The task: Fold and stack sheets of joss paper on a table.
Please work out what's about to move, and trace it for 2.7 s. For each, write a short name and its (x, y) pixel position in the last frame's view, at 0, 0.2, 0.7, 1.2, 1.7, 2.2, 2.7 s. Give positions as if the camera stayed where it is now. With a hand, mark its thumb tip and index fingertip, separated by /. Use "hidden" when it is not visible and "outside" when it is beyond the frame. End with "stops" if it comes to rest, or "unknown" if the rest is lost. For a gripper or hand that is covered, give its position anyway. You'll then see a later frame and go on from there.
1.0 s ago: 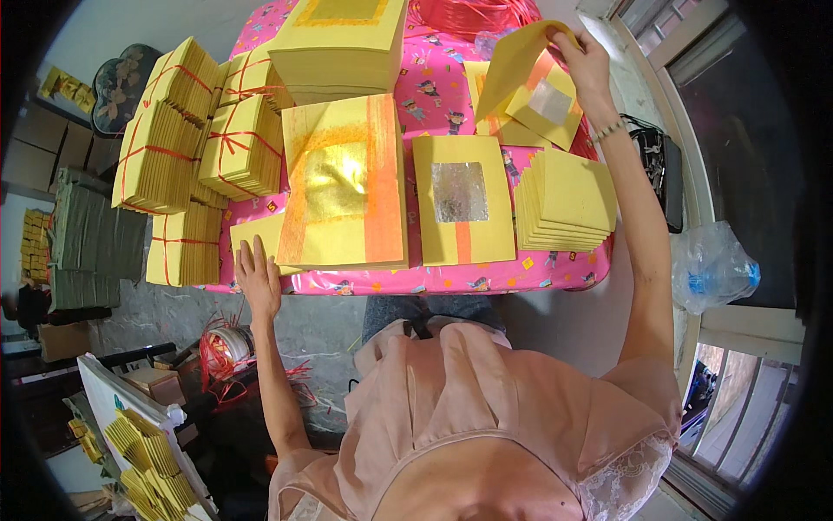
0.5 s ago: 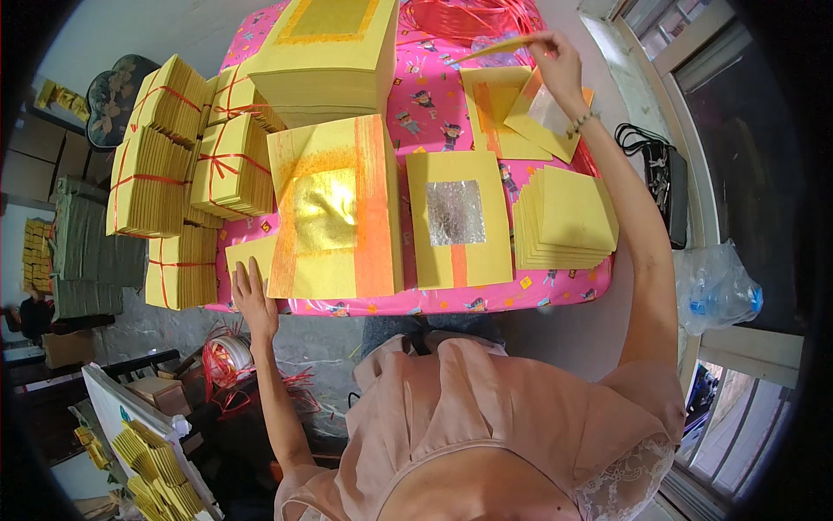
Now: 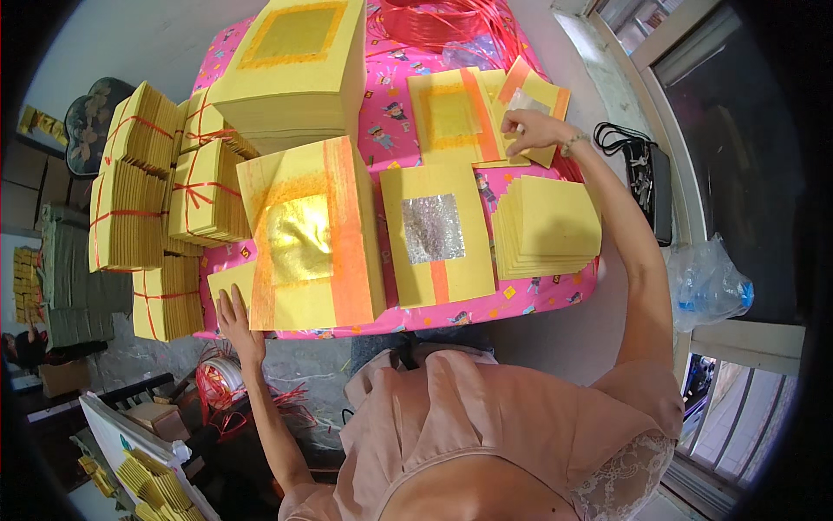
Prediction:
yellow joss paper sheet with gold foil: (452, 117) (452, 117) (452, 117) (452, 117) (452, 117) (448, 119) (476, 118)
small yellow joss paper with silver foil: (530, 109) (527, 113) (536, 108) (554, 116) stops
right hand: (508, 150)/(508, 131) (545, 128)/(559, 132) (561, 113)/(568, 116) (581, 107)/(582, 104) (492, 127)/(508, 136) (484, 136)/(503, 140) (512, 132)/(526, 136)

